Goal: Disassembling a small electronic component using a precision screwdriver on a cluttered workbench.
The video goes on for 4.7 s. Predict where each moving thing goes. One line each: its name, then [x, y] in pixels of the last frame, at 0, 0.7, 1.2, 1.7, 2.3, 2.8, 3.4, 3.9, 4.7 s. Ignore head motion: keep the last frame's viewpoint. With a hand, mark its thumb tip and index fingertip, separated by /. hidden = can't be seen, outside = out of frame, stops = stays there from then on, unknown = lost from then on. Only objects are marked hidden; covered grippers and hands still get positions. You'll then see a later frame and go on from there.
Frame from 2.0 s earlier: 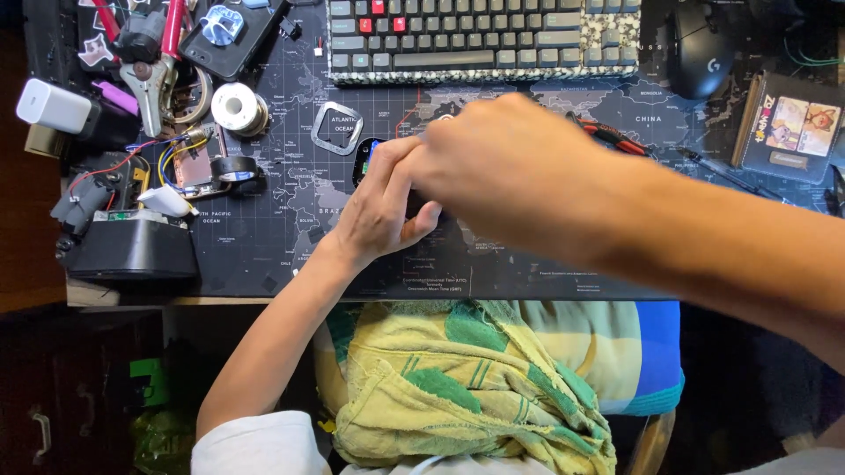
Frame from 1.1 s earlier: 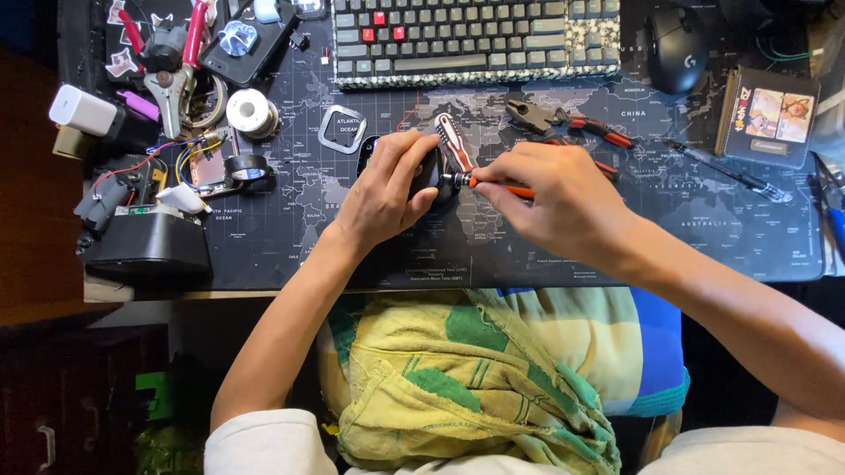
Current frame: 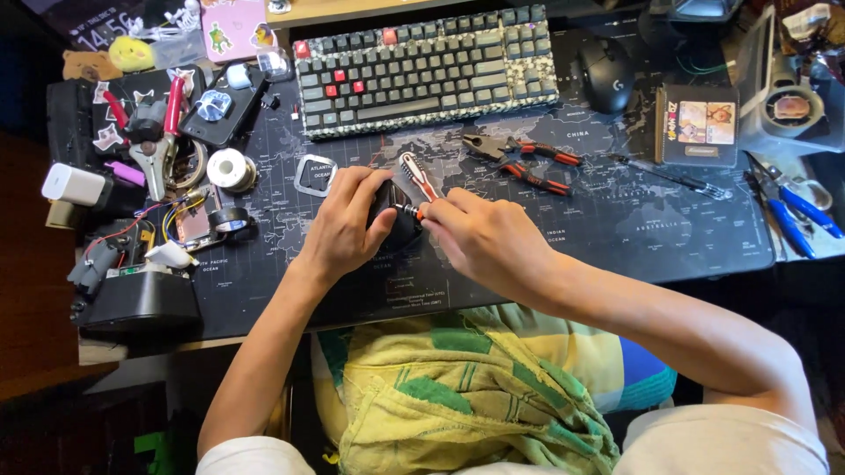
orange and black precision screwdriver: [425, 215] [432, 201] hidden hidden hidden [454, 203] [443, 201] [443, 198] [444, 193]
left hand: [397, 211]/[390, 173] [404, 222]/[393, 178] [406, 220]/[396, 177] [406, 233]/[392, 180] [401, 225]/[395, 181] [402, 225]/[396, 182] [404, 224]/[396, 181] [397, 224]/[386, 193] [402, 224]/[396, 180]
right hand: [431, 224]/[432, 221] [441, 208]/[449, 209] [434, 209]/[440, 211] [435, 204]/[431, 207] [434, 202]/[431, 209] [438, 206]/[437, 209] [433, 202]/[433, 202] [425, 185]/[431, 194] [434, 197]/[432, 196]

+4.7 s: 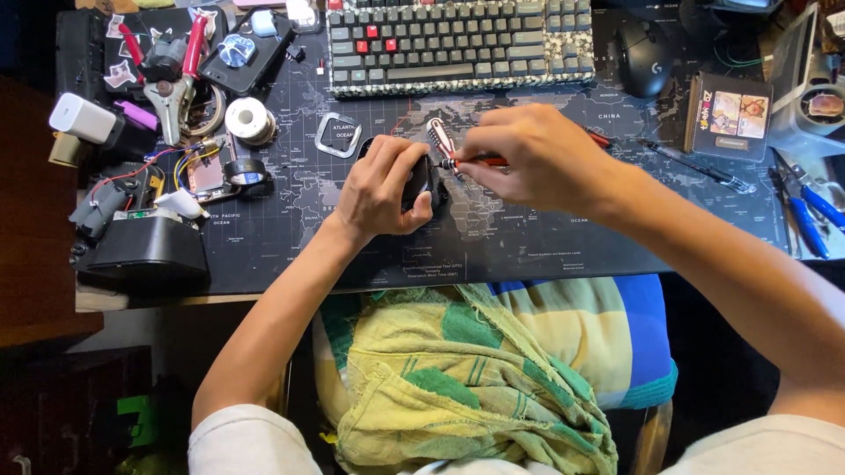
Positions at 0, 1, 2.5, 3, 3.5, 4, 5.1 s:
orange and black precision screwdriver: [481, 162] [480, 158] hidden [490, 165] [487, 165] [465, 154] [471, 152]

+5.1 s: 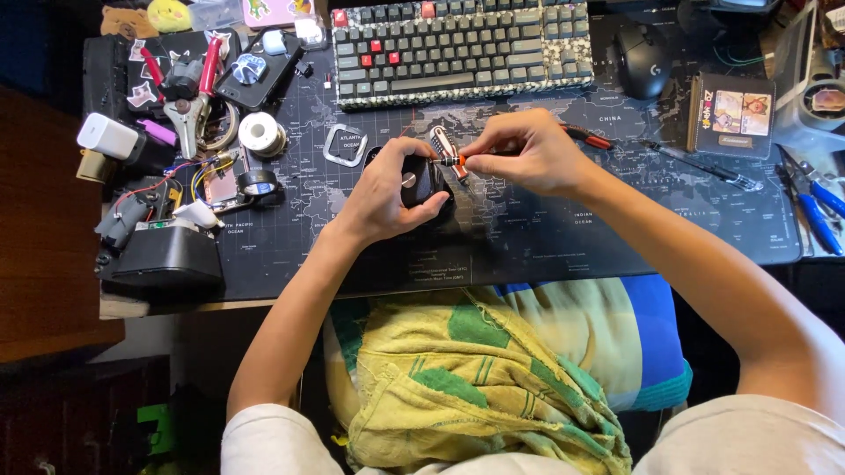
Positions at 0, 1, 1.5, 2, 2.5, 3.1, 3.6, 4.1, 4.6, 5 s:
orange and black precision screwdriver: [475, 157] [464, 164] [500, 144] [449, 144] [448, 152] [456, 151] [498, 166] [501, 173] [482, 173] [475, 168]
black speaker grille with silver logo: [409, 181] [407, 181] [401, 191] [402, 188] [403, 185] [416, 174] [415, 168] [424, 166] stops
speaker base with blue battery and circuit board: [378, 157] [378, 157] [378, 157] [378, 157] [378, 157] [411, 152] [418, 146] [437, 147] stops
left hand: [442, 192]/[424, 154] [447, 192]/[432, 155] [442, 200]/[420, 172] [446, 200]/[421, 168] [448, 201]/[423, 167] [444, 198]/[407, 138] [448, 177]/[416, 137] [447, 179]/[429, 140] [440, 180]/[429, 144] [432, 178]/[429, 140]
right hand: [465, 164]/[463, 158] [455, 170]/[453, 159] [490, 149]/[485, 133] [441, 233]/[428, 151] [435, 220]/[435, 170] [437, 222]/[458, 173] [487, 172]/[471, 143] [501, 177]/[484, 172] [504, 180]/[482, 178] [510, 173]/[479, 171]

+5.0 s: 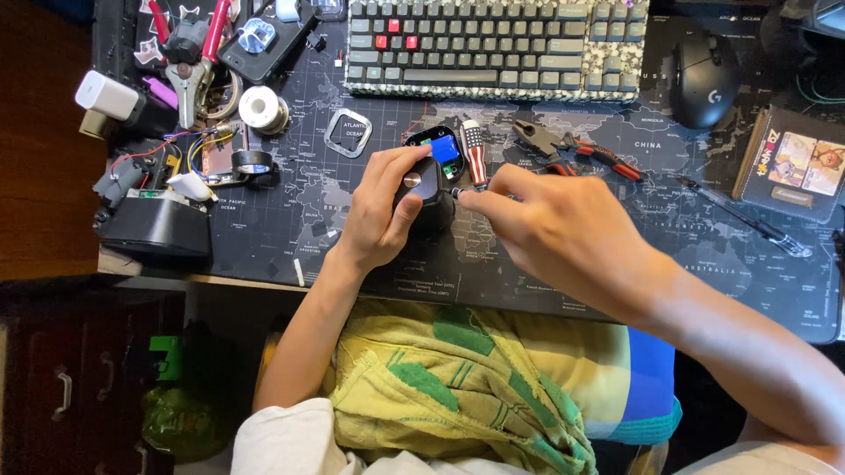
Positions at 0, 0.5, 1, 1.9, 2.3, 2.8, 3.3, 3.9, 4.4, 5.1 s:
orange and black precision screwdriver: [465, 194] [462, 189] [491, 193] [497, 196] [475, 184] [465, 180] [491, 192] [484, 204] stops
left hand: [415, 198]/[425, 150] [422, 207]/[426, 152] [428, 203]/[422, 140] [443, 202]/[436, 144] [446, 193]/[440, 151] [446, 195]/[432, 152] [444, 195]/[433, 155] [437, 209]/[430, 145] [436, 214]/[433, 150] [438, 216]/[435, 156]
right hand: [503, 205]/[467, 199] [479, 217]/[464, 187] [481, 189]/[469, 173] [479, 192]/[474, 175] [479, 196]/[475, 186] [467, 189]/[466, 183] [476, 190]/[470, 179] [482, 210]/[473, 202] [488, 211]/[476, 207] [479, 209]/[470, 203]

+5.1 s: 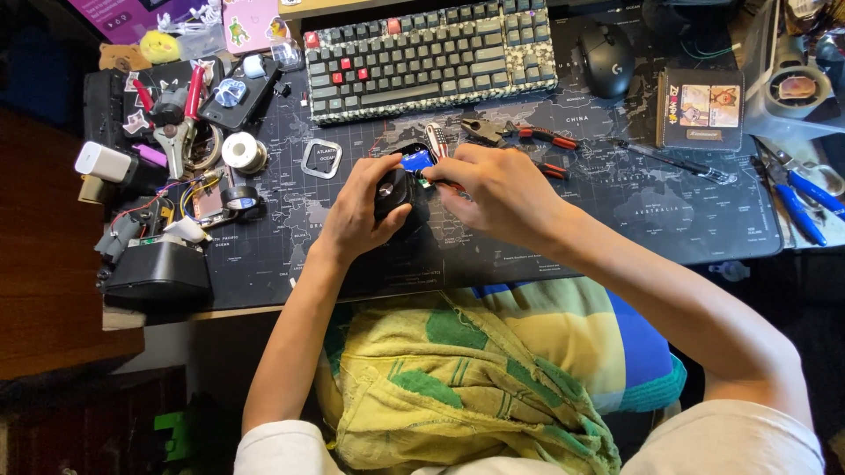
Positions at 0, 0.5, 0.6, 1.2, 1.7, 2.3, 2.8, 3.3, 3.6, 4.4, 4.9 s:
orange and black precision screwdriver: [446, 183] [466, 163] [468, 161] [481, 163] [479, 186] [473, 199] [459, 198] [446, 197] [439, 197] [441, 206] [443, 209]
black cube speaker housing: [395, 199] [395, 195] [397, 195] [397, 184] [391, 175] [393, 184] stops
black speaker grille with silver logo: [387, 190] [390, 190] [391, 190] [392, 176] [390, 168] [393, 175] stops
speaker base with blue battery and circuit board: [416, 164] [416, 164] [416, 164] [426, 164] [434, 165] [434, 184] stops
left hand: [411, 204]/[398, 153] [415, 208]/[401, 152] [416, 208]/[403, 153] [408, 212]/[381, 146] [408, 186]/[383, 139] [412, 192]/[386, 153] [418, 194]/[390, 157] [420, 196]/[391, 158] [414, 192]/[387, 156] stops
right hand: [444, 188]/[435, 185] [449, 170]/[436, 165] [454, 167]/[441, 164] [465, 170]/[454, 160] [458, 186]/[448, 171] [459, 199]/[448, 192] [460, 199]/[456, 202] [470, 222]/[461, 210] [466, 218]/[458, 207] [453, 225]/[443, 206] [443, 217]/[440, 209]

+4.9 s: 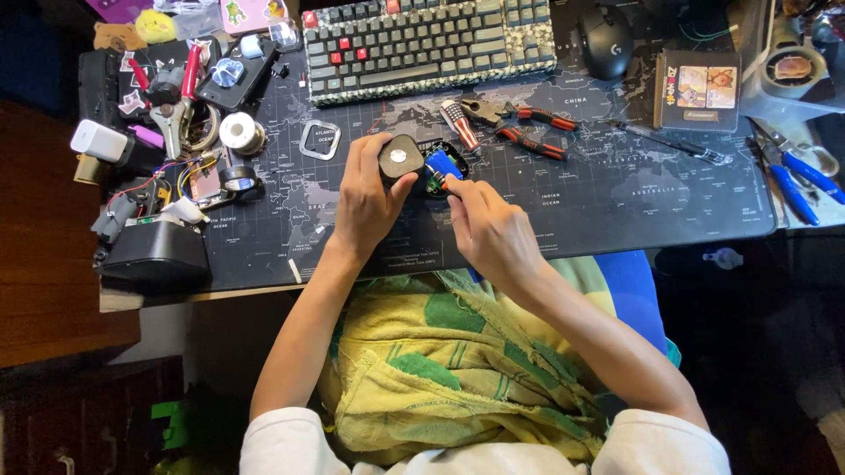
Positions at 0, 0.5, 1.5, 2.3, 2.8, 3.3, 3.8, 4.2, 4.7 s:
orange and black precision screwdriver: [449, 189] [456, 125] [415, 152] [412, 154] [420, 147] [413, 148] [421, 135] [419, 144] [427, 140]
black cube speaker housing: [400, 165] [399, 167] [410, 185] [404, 190] [410, 182] [408, 187] [399, 177] [397, 189] [405, 188]
black speaker grille with silver logo: [399, 156] [394, 160] [397, 183] [392, 192] [397, 183] [397, 192] [372, 185] [349, 178] [354, 192]
speaker base with blue battery and circuit board: [442, 168] [449, 173] hidden hidden hidden hidden hidden [436, 230] [438, 230]
left hand: [420, 175]/[389, 136] [405, 184]/[393, 135] [408, 203]/[396, 155] [404, 208]/[388, 166] [399, 205]/[401, 149] [396, 214]/[396, 161] [393, 204]/[395, 196] [334, 168]/[356, 166] [343, 186]/[352, 197]
right hand: [449, 197]/[447, 189] [424, 196]/[430, 131] [420, 223]/[419, 157] [419, 228]/[413, 157] [418, 218]/[410, 150] [414, 224]/[404, 149] [407, 215]/[420, 155] [418, 212]/[411, 161] [417, 215]/[403, 159]

